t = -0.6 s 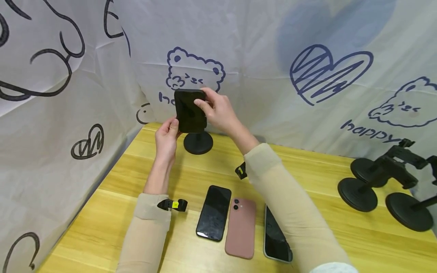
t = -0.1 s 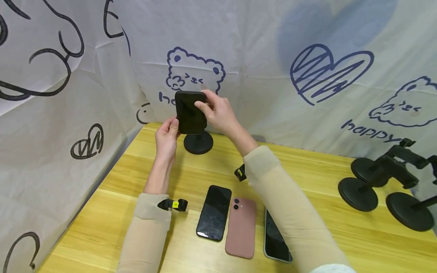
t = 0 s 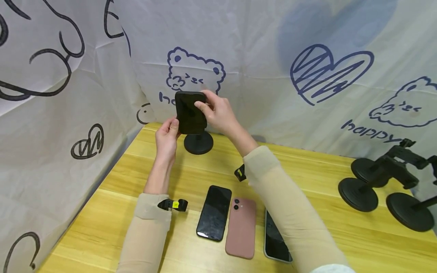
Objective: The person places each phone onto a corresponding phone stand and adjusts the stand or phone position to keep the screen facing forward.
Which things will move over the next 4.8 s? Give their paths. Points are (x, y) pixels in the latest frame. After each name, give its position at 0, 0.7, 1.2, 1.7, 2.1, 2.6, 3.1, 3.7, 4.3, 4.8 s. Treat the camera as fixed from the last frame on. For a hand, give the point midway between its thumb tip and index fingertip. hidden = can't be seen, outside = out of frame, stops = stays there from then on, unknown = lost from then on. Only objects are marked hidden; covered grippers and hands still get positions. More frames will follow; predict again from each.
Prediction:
right hand: (196, 103) (195, 107) (195, 108) (195, 106) (197, 107) (205, 106) (269, 128) (352, 173) (373, 177) (367, 173)

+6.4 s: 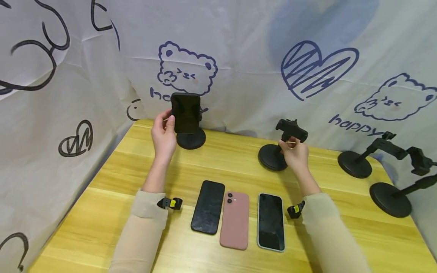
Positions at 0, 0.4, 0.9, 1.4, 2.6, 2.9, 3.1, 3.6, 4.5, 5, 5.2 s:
black phone stand with round base: (282, 145) (260, 139) (242, 134) (234, 132) stops
left hand: (173, 115) (173, 115) (173, 115) (173, 115) (173, 115) (173, 115) (172, 115) (182, 108) (227, 117) stops
right hand: (277, 140) (256, 134) (237, 129) (230, 128) (245, 127) (247, 124) (247, 123) (247, 123) (247, 124) (235, 134) (225, 148)

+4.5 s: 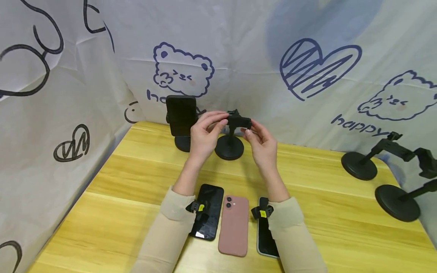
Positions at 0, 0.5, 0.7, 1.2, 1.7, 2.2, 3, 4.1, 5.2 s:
black smartphone: (208, 212) (208, 212) (208, 212) (208, 212) (205, 212) (204, 216) (201, 220) (206, 211) (234, 173)
right hand: (245, 126) (234, 136) (223, 151) (209, 184) (207, 195) (208, 195) (201, 207) (208, 197) (236, 164)

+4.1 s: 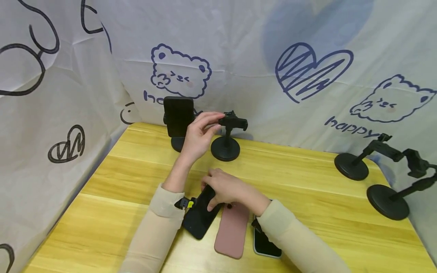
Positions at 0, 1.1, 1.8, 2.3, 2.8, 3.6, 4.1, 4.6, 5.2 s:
black smartphone: (203, 212) (231, 173) (245, 160) (252, 149) (250, 148) (247, 156) (250, 148) (259, 137) (260, 136)
left hand: (221, 122) (221, 122) (219, 117) (236, 138) (234, 141) (240, 150) (242, 139) (242, 142) (241, 135)
right hand: (205, 197) (233, 165) (249, 154) (259, 146) (258, 145) (246, 154) (250, 148) (262, 138) (256, 141)

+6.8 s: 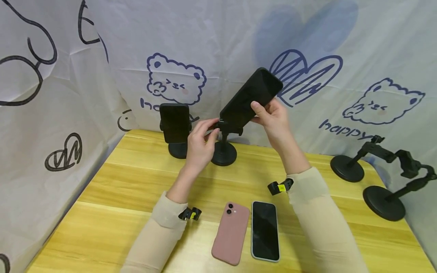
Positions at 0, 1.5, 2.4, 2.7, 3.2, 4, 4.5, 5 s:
black smartphone: (250, 100) (241, 105) (243, 106) (241, 105) (240, 105) (236, 106) stops
right hand: (248, 103) (238, 112) (239, 114) (238, 113) (237, 112) (234, 114) (237, 108) (241, 100)

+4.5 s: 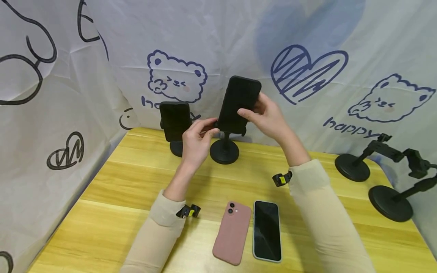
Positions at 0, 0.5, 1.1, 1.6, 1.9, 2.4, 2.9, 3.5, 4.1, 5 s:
black smartphone: (239, 105) (238, 103) (237, 103) (236, 105) (235, 105) (237, 105) (235, 106) (235, 109) (233, 112) (230, 117)
right hand: (239, 105) (242, 98) (241, 100) (240, 101) (240, 101) (242, 103) (240, 104) (241, 108) (238, 111) (236, 114)

